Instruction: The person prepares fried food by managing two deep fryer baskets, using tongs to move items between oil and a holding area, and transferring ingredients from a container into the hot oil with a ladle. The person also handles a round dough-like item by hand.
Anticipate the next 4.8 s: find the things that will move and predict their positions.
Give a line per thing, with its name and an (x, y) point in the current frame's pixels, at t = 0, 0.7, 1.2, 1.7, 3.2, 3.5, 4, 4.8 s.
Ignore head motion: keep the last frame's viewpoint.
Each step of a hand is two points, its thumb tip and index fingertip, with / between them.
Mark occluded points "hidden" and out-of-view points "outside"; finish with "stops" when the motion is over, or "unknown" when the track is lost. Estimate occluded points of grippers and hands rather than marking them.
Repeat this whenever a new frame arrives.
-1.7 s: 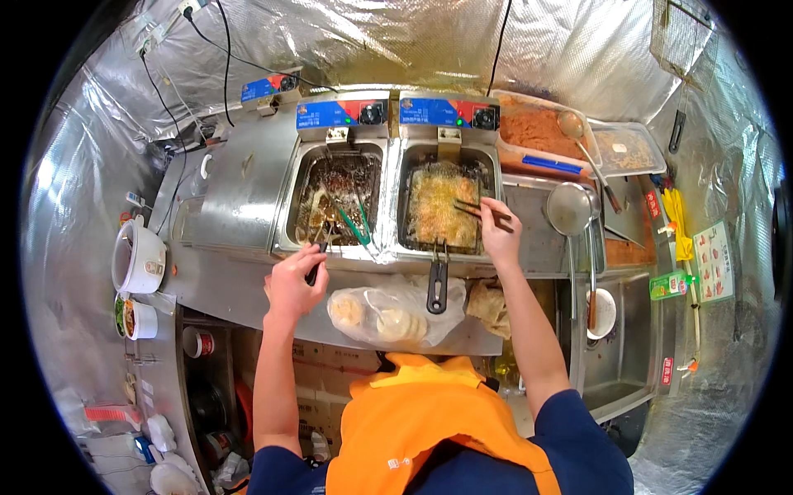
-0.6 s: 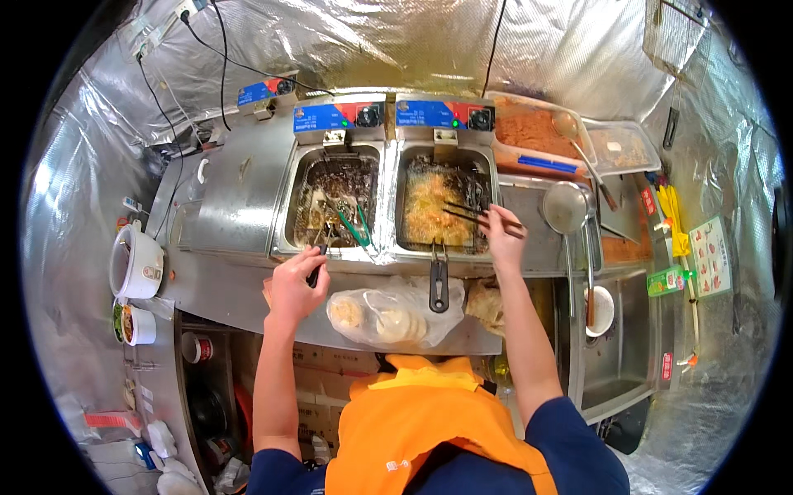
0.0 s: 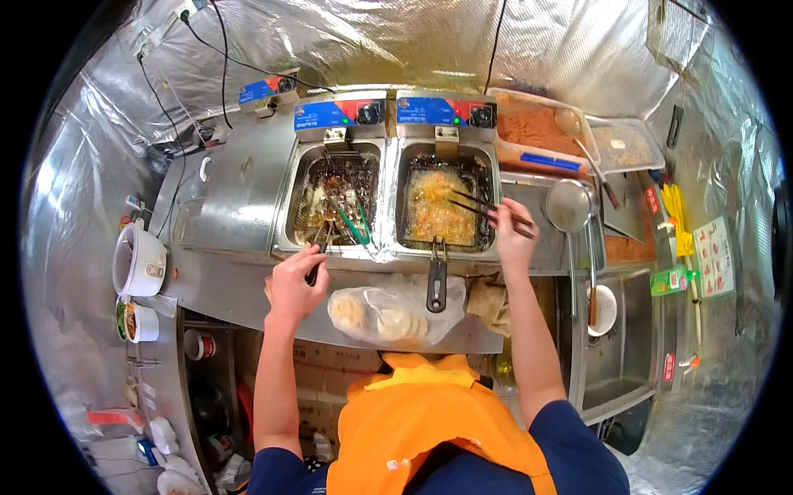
dark wooden chopsticks: (492, 214) (489, 229) (486, 209) (501, 219) (488, 222) (486, 233) (484, 211) (496, 207)
right hand: (503, 209)/(501, 202) (502, 218)/(498, 214) (493, 204)/(490, 199) (506, 210)/(503, 205) (499, 215)/(494, 210) (494, 222)/(489, 218) (488, 203)/(485, 199) (483, 202)/(480, 197)

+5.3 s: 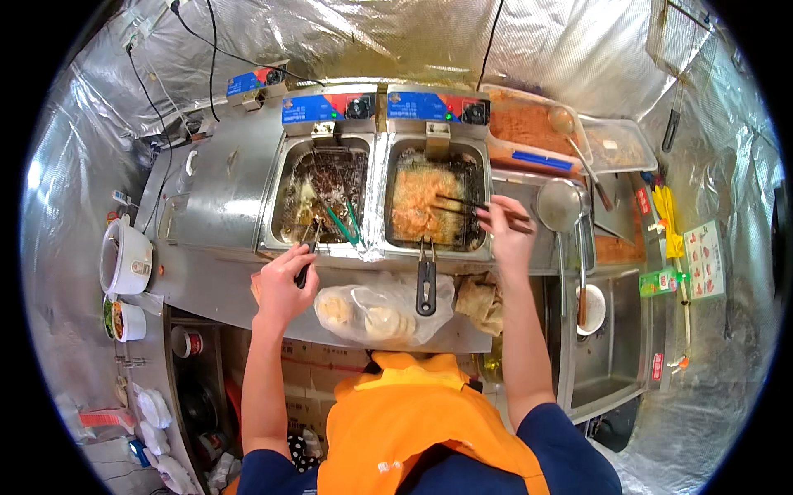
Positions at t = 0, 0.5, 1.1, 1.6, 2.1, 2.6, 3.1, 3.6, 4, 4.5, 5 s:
dark wooden chopsticks: (483, 213) (487, 218) (482, 207) (479, 221) (478, 215) (502, 243) (494, 227) (495, 229) (484, 219) (473, 227) (447, 214)
right hand: (495, 206)/(489, 201) (499, 208)/(495, 205) (483, 194)/(480, 189) (492, 214)/(489, 209) (478, 215)/(476, 208) (484, 230)/(480, 221) (515, 218)/(515, 215) (512, 218)/(511, 214) (488, 208)/(485, 204) (484, 214)/(483, 209) (452, 205)/(449, 199)

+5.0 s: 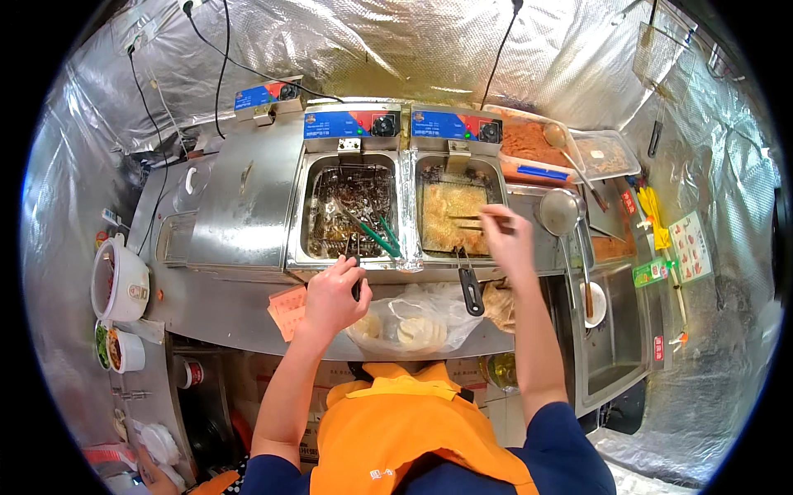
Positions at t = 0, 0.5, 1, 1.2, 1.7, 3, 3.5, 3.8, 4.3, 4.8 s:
dark wooden chopsticks: (482, 224) (501, 235) (503, 235) (505, 230) (484, 219) (511, 235) (494, 211) (512, 220) (504, 215) (502, 221)
wire fryer basket with black handle: (351, 213) (353, 211) (352, 211) (353, 210) (355, 211) (349, 210) (343, 190) (355, 198) (348, 196) (348, 196)
left hand: (363, 283)/(362, 273) (360, 283)/(358, 272) (356, 284)/(356, 273) (359, 281)/(359, 270) (358, 282)/(357, 271) (335, 264)/(341, 263) (306, 179)/(325, 183) (323, 210)/(349, 216) (391, 328)/(393, 319) (436, 341)/(408, 318)
right hand: (486, 215)/(483, 210) (513, 228)/(509, 222) (508, 226)/(505, 222) (509, 221)/(506, 217) (487, 211)/(482, 208) (528, 225)/(526, 222) (509, 203)/(506, 199) (521, 214)/(518, 210) (512, 203)/(508, 199) (503, 213)/(500, 210)

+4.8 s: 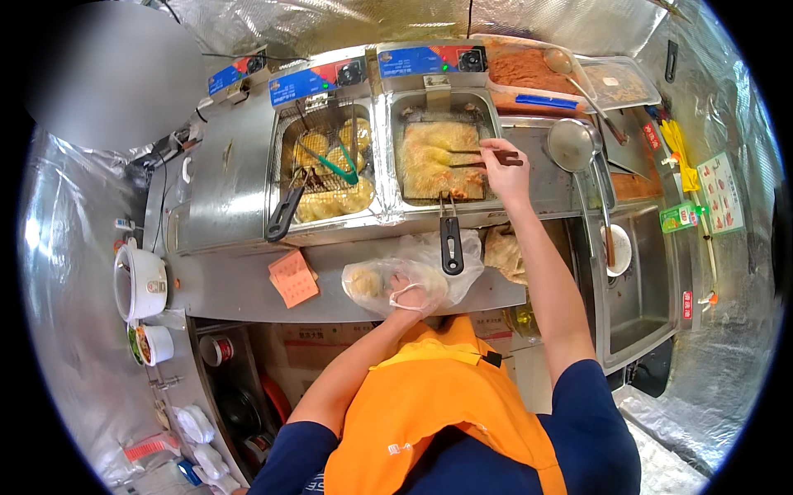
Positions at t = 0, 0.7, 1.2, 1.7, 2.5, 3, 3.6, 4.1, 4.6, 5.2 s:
dark wooden chopsticks: (484, 158) (505, 173) (500, 175) (498, 196) stops
wire fryer basket with black handle: (322, 158) (322, 158) (322, 158) (322, 158) (322, 158) (322, 158) (294, 151) (290, 171) (312, 166) (314, 169)
green-handled tongs: (336, 161) (336, 161) (336, 161) (336, 161) (336, 161) (336, 161) (336, 161) (336, 161) (332, 179) (331, 182)
round flat dough bun: hidden (363, 293) (365, 296) (362, 283) (306, 218) (298, 213) (298, 213) (298, 213) hidden hidden
round flat dough bun: hidden hidden (372, 306) (371, 291) (299, 285) (318, 279) hidden hidden hidden hidden
left hand: (439, 296)/(409, 272) (364, 289)/(361, 276) (333, 295)/(355, 272) (329, 280)/(354, 261) (298, 293)/(295, 279) (315, 290)/(313, 267) (265, 165)/(281, 168) (284, 283)/(296, 250) (327, 249)/(331, 243) (336, 253)/(328, 232)
right hand: (485, 149)/(482, 146) (503, 156)/(498, 154) (508, 162)/(503, 158) (495, 245)/(501, 248) (339, 215)/(331, 214) (323, 233)/(318, 222) (357, 213)/(348, 201) (380, 199)/(375, 190) (345, 203)/(365, 176) (344, 200)/(355, 176)

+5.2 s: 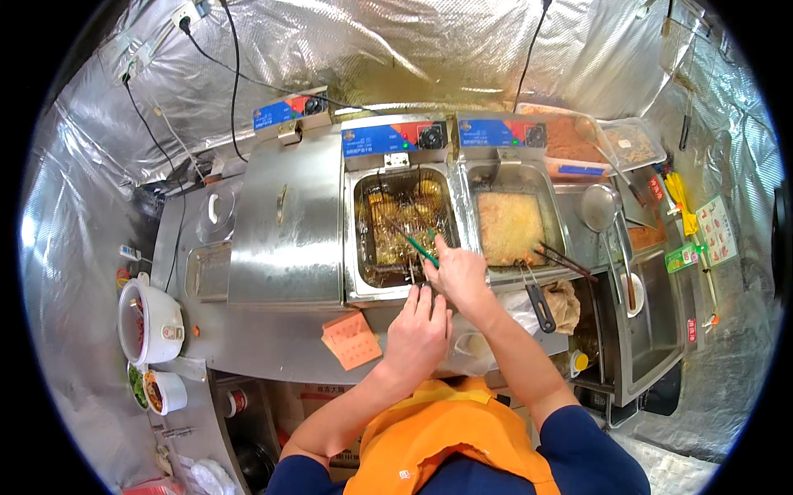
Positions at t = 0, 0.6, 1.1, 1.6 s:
right hand: (430, 263)/(441, 240) (427, 144)/(441, 135) stops

